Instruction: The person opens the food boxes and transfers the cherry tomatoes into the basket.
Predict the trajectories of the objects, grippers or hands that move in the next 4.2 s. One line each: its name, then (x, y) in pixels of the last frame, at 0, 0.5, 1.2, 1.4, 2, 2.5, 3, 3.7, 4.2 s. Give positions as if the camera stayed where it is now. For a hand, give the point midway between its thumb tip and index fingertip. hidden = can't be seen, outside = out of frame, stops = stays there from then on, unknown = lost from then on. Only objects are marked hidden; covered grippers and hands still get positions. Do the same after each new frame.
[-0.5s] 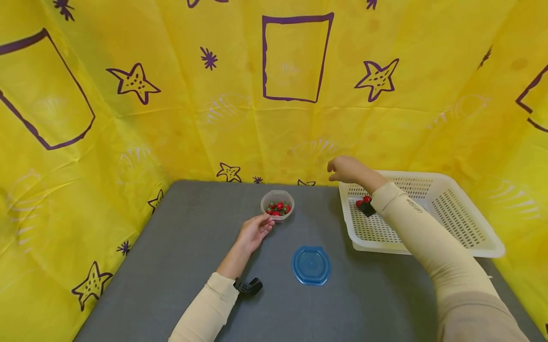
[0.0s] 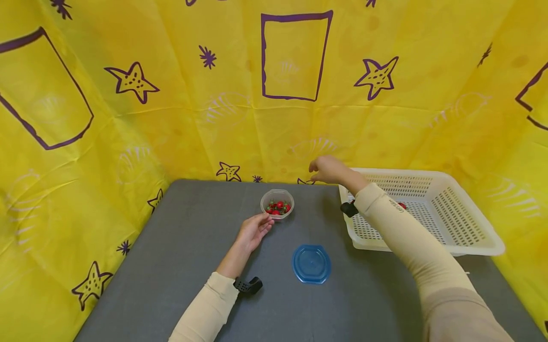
red cherry tomato: hidden hidden hidden hidden hidden hidden hidden (285, 201) (291, 192)
right hand: (308, 177) (291, 187) (279, 203) (279, 205) (277, 210) (278, 209) (282, 207) (285, 203) (288, 197)

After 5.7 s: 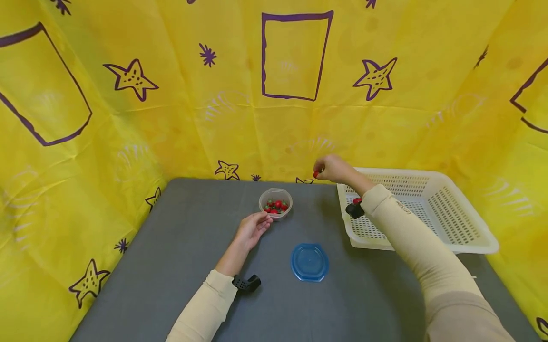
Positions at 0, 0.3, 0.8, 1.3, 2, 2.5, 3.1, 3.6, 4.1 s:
red cherry tomato: (316, 175) (324, 175) (337, 174) (352, 177) (371, 185) (382, 200) (390, 206) (391, 209) (393, 212)
right hand: (314, 176) (322, 176) (336, 175) (352, 178) (371, 186) (385, 198) (388, 208) (388, 210) unknown

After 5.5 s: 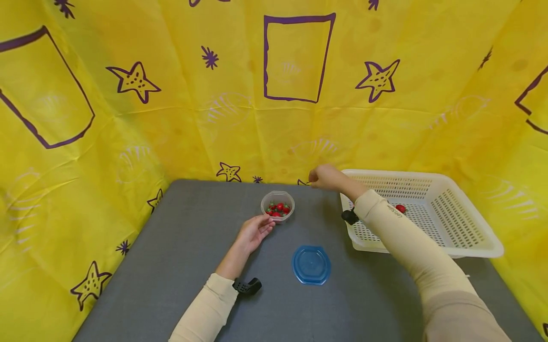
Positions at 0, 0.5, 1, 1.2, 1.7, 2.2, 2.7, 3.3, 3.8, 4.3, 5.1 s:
red cherry tomato: hidden hidden hidden hidden hidden hidden hidden (271, 204) (274, 204) (275, 202) (296, 187)
right hand: (308, 185) (289, 195) (274, 201) (270, 202) (271, 208) (269, 209) (269, 209) (269, 206) (270, 208) (270, 208) (291, 190)

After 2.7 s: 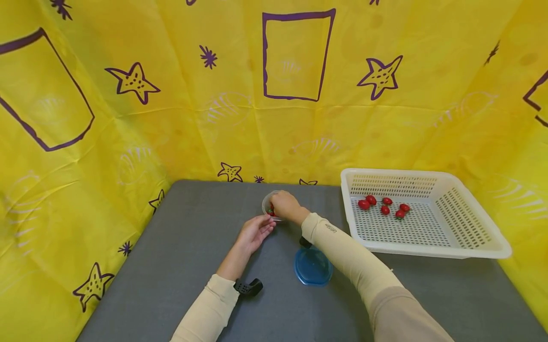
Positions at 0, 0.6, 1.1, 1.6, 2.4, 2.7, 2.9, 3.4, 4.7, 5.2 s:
red cherry tomato: hidden (272, 204) (275, 205) (276, 202) (297, 187) (302, 182) (309, 177) (334, 167) (354, 198) (353, 199)
right hand: (270, 209) (270, 206) (271, 209) (271, 208) (292, 190) (300, 182) (305, 176) (331, 165) (352, 198) (350, 200)

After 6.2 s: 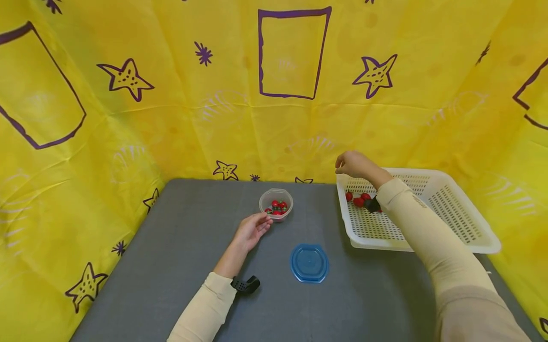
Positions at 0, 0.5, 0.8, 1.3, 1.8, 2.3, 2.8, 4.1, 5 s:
right hand: (334, 171) (309, 178) (296, 184) (280, 198) (272, 212) (270, 215) (271, 214) (273, 213) (272, 207)

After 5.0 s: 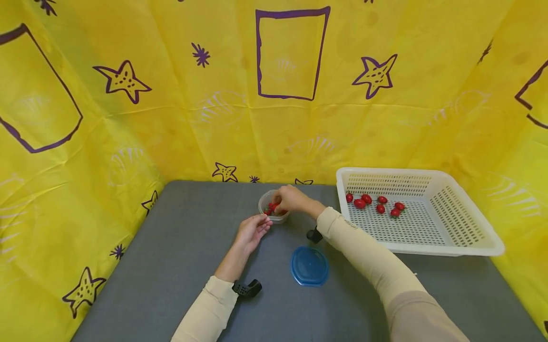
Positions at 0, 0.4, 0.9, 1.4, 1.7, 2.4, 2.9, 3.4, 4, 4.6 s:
red cherry tomato: (277, 200) (282, 196) (296, 184) (322, 176) (337, 176) (355, 193) (353, 208) (354, 213) stops
right hand: (271, 209) (277, 199) (293, 185) (319, 176) (334, 176) (352, 193) (350, 209) (350, 214) (347, 189) (323, 180)

